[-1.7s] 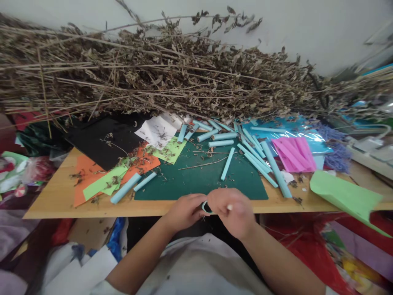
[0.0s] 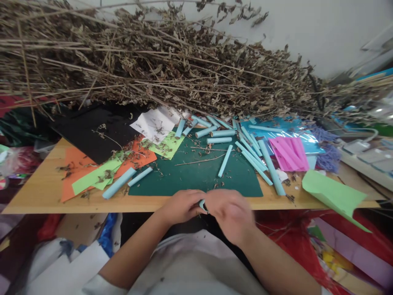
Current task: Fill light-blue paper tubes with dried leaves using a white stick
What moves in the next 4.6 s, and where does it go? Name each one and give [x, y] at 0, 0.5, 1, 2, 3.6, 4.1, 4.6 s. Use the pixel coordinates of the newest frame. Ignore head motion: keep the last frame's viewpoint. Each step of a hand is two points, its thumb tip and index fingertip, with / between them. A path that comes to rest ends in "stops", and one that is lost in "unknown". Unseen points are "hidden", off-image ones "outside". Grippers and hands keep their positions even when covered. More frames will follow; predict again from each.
wide light-blue paper tube: [203, 206] [202, 202] [201, 207] [186, 177] stops
left hand: [207, 211]/[210, 203] [205, 210]/[206, 203] [204, 212]/[208, 203] [192, 199]/[198, 190] unknown
right hand: [237, 210]/[231, 226] [228, 200]/[222, 217] [235, 186]/[234, 183] [231, 237]/[226, 231] [231, 219]/[229, 209] unknown

